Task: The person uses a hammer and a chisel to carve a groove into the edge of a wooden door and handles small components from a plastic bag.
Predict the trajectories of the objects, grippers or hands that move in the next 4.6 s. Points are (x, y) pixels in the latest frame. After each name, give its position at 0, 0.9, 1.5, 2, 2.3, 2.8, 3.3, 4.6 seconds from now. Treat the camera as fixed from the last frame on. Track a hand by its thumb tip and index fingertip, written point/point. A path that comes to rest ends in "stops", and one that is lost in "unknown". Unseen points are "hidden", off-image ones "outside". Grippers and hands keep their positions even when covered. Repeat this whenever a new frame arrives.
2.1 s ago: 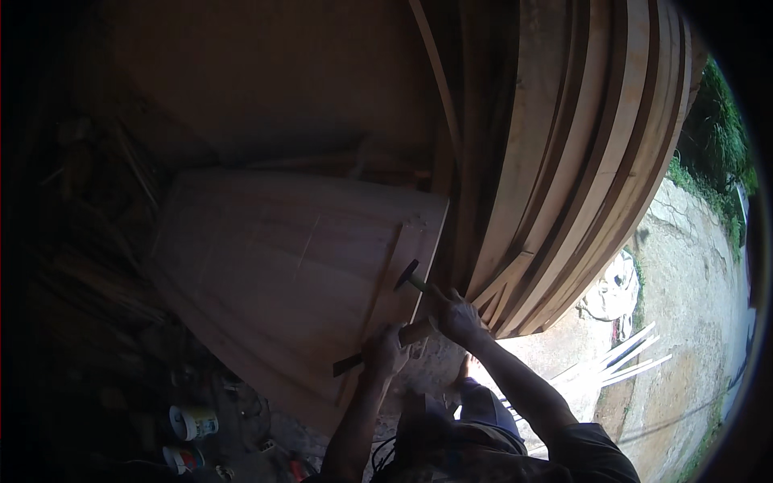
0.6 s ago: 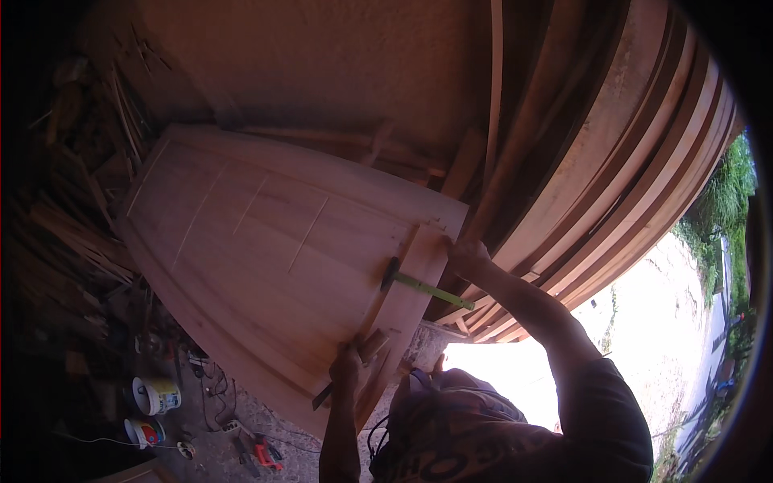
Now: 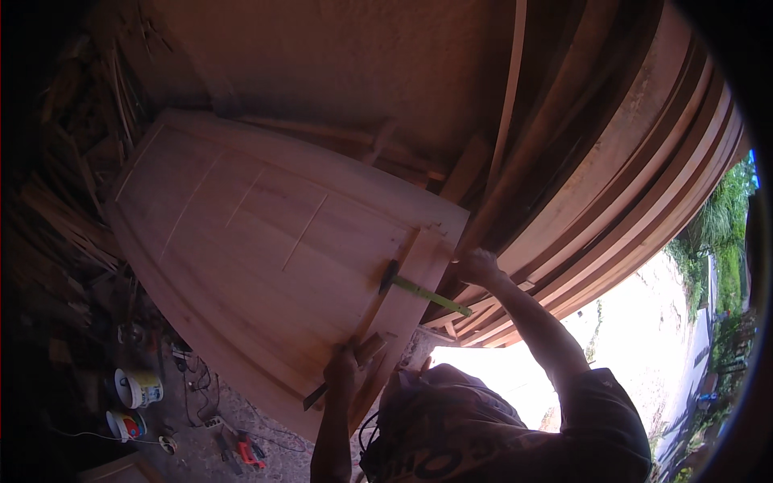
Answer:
chisel with wooden handle: (345, 369) (452, 282) (482, 238) (480, 238) (501, 239) (494, 240) (490, 242) (578, 296)
left hand: (370, 360)/(356, 340) (463, 324)/(468, 302) (341, 295)/(318, 284) (340, 298)/(320, 286) (339, 297)/(319, 286) (340, 299)/(320, 288) (340, 298)/(320, 287) (330, 295)/(317, 286)
right hand: (456, 266)/(449, 251) (446, 275)/(430, 257) (466, 246)/(444, 230) (458, 246)/(442, 233) (474, 247)/(460, 239) (469, 249)/(455, 238) (468, 249)/(458, 242) (577, 276)/(587, 257)

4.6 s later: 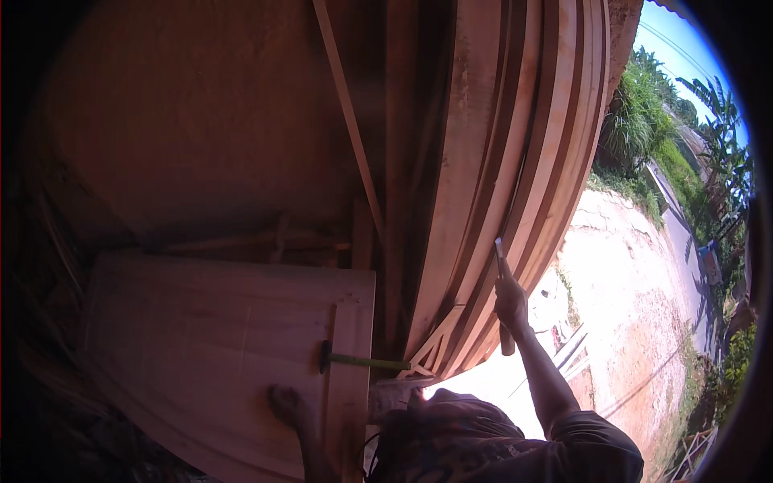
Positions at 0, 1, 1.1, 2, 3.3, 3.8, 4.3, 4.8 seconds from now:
hammer with green handle: (360, 361) hidden hidden (519, 336) (494, 349) (468, 331) (404, 293) (269, 282)
chisel with wooden handle: (505, 297) (385, 346) (402, 337) (408, 308) (393, 316) (299, 292) (305, 301) (303, 306)
left hand: (290, 388)/(276, 383) (400, 351)/(400, 334) (416, 345)/(415, 331) (423, 314)/(418, 308) (406, 323)/(403, 317) (311, 283)/(303, 287) (294, 291)/(284, 297) (297, 295)/(285, 298)
right hand: (495, 280)/(497, 258) (385, 384)/(381, 370) (415, 376)/(414, 363) (509, 344)/(519, 327) (474, 358)/(480, 335) (466, 336)/(468, 315) (400, 298)/(392, 278) (283, 279)/(254, 284)

